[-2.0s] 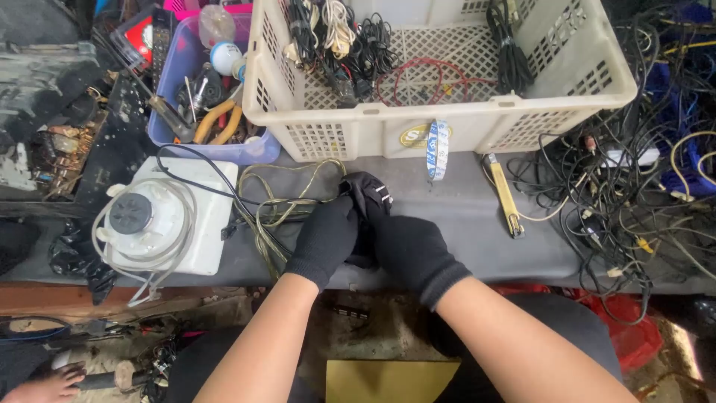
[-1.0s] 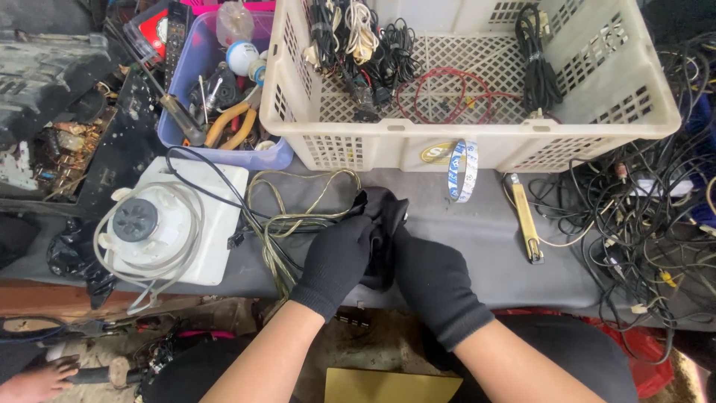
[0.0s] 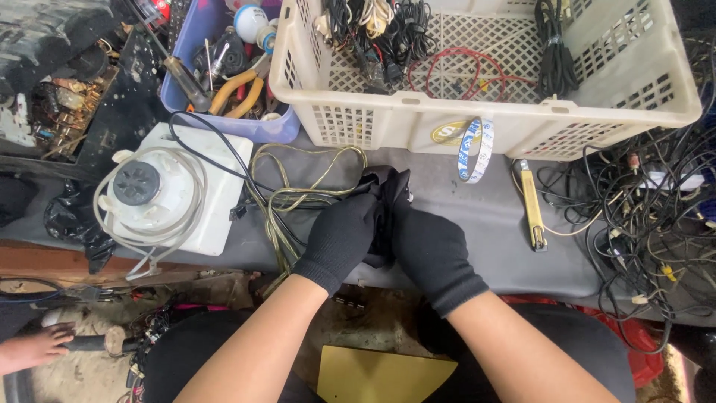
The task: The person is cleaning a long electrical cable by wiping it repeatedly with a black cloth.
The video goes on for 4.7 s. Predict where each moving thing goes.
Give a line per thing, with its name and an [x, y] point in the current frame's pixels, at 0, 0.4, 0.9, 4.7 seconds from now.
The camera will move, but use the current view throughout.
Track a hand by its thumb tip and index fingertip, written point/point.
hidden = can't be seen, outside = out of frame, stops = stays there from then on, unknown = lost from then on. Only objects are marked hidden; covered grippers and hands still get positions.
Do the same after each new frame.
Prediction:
black cloth: [384, 210] [391, 222] [390, 221] [372, 231]
black power cable with plug: [251, 186] [248, 187] [247, 187] [269, 204]
left hand: [365, 214]/[366, 224] [374, 215]/[373, 202] [367, 209]/[370, 206] unknown
right hand: [406, 229]/[403, 211] [409, 227]/[420, 189] [422, 197]/[382, 189] [378, 174]/[369, 174]

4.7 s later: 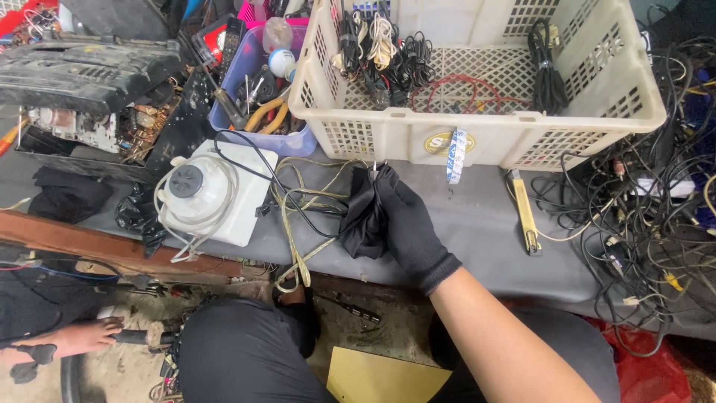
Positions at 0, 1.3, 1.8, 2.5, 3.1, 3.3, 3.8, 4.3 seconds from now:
black cloth: [364, 215] [365, 216] [379, 212] [367, 221] stops
black power cable with plug: [280, 188] [279, 188] [276, 179] [274, 176] [269, 172] [269, 175] stops
right hand: [366, 165]/[364, 169] [367, 166]/[359, 173] [385, 169]/[364, 172] [370, 176]/[357, 174] [365, 180]/[358, 197] [370, 183]/[365, 207] [368, 184]/[374, 214] [370, 191]/[378, 222]

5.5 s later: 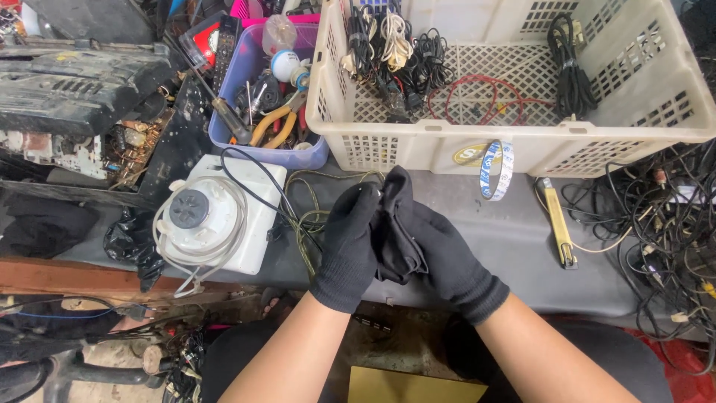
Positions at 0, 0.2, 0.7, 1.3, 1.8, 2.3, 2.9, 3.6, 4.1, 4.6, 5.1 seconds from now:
black cloth: [395, 227] [397, 233] [393, 228] [390, 230] [408, 230] [397, 241] [384, 238] [385, 227] [391, 222] [409, 211] [394, 212]
black power cable with plug: [282, 197] [284, 199] [289, 203] [292, 199] [291, 198] [293, 202] [347, 206] [359, 232] [366, 227] [368, 192] [365, 207]
left hand: [375, 185]/[376, 183] [389, 189]/[390, 186] [391, 180]/[395, 193] [385, 177]/[389, 193] [393, 192]/[394, 193] [401, 194]/[396, 180] [313, 175]/[321, 176] [332, 177]/[357, 211] [286, 183]/[294, 218] [310, 188]/[338, 168] [349, 192]/[364, 189]
right hand: [389, 218]/[379, 220] [397, 215]/[388, 229] [393, 207]/[389, 226] [397, 210]/[388, 221] [410, 200]/[396, 207] [400, 201]/[383, 211] [381, 223]/[378, 198] [367, 221]/[370, 230] [386, 232]/[400, 227] [419, 198]/[420, 202] [382, 216]/[379, 213]

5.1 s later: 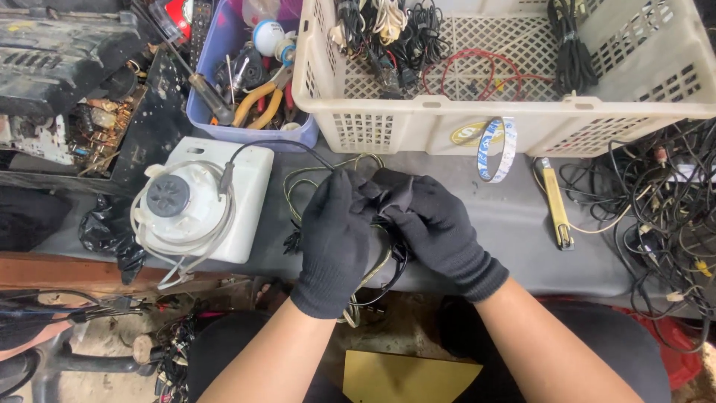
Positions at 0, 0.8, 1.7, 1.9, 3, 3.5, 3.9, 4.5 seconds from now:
black power cable with plug: [360, 193] [372, 190] [371, 202] [371, 197] [357, 195] [358, 192] [353, 192] [358, 201]
left hand: [342, 177]/[358, 173] [368, 172]/[382, 170] [379, 176]/[389, 173] [373, 180]/[377, 175] [338, 164]/[344, 159] [364, 182]/[374, 179] [366, 182]/[380, 178] [332, 169]/[332, 161]
right hand: [378, 202]/[375, 200] [381, 204]/[377, 211] [380, 213]/[375, 223] [389, 204]/[384, 220] [376, 200]/[371, 216] [363, 194]/[383, 232] [364, 204]/[383, 237] [380, 209]/[396, 242]

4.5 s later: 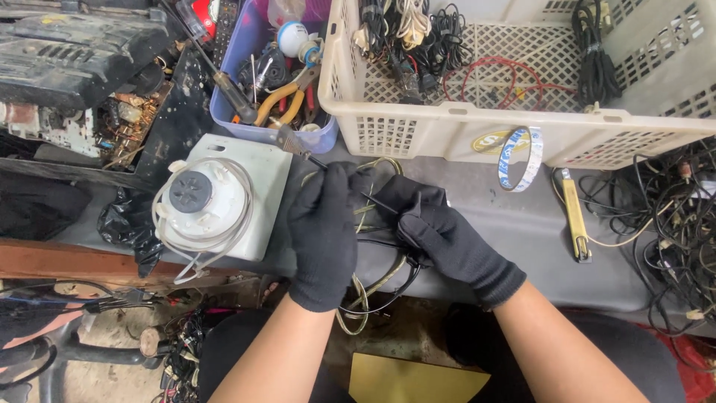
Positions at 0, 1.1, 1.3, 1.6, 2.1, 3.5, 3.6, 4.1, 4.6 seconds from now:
black cloth: [403, 201] [417, 203] [416, 203] [412, 199] [410, 200] [411, 199] [412, 198] [417, 219] [420, 215]
black power cable with plug: [378, 203] [394, 210] [396, 207] [392, 209] [384, 212] [372, 204] [370, 198] [400, 187] [400, 194]
left hand: [355, 170]/[355, 163] [401, 192]/[399, 191] [409, 191]/[410, 190] [395, 188]/[399, 185] [381, 180]/[379, 172] [356, 167]/[337, 146] [356, 167]/[329, 144] [398, 171]/[407, 168] [413, 180]/[419, 199]
right hand: [399, 212]/[413, 245] [398, 203]/[412, 233] [402, 209]/[417, 239] [394, 215]/[405, 223] [388, 217]/[394, 216] [396, 224]/[408, 245] [397, 216]/[407, 245] [417, 197]/[408, 233] [402, 201]/[411, 244]

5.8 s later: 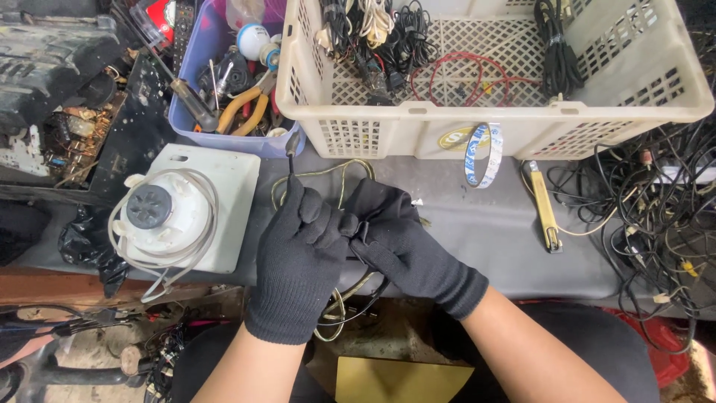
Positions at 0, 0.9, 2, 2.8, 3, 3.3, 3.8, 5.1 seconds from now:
black cloth: [377, 205] [379, 207] [398, 207] [382, 201] [371, 201] [363, 201] [373, 202] [379, 217]
black power cable with plug: [349, 233] [345, 239] [332, 182] [352, 227] [347, 235] [337, 234] [332, 239] [332, 228]
left hand: [291, 187]/[306, 214] [245, 175]/[253, 225] [255, 175]/[284, 164] [262, 156]/[299, 214] [241, 163]/[272, 218] [239, 162]/[248, 220] [202, 179]/[210, 243] [290, 185]/[307, 226]
right hand: [358, 242]/[374, 263] [379, 244]/[396, 258] [416, 196]/[429, 231] [347, 209]/[373, 233] [343, 224]/[354, 235] [358, 226]/[381, 238] [379, 226]/[398, 243] [359, 234]/[366, 258]

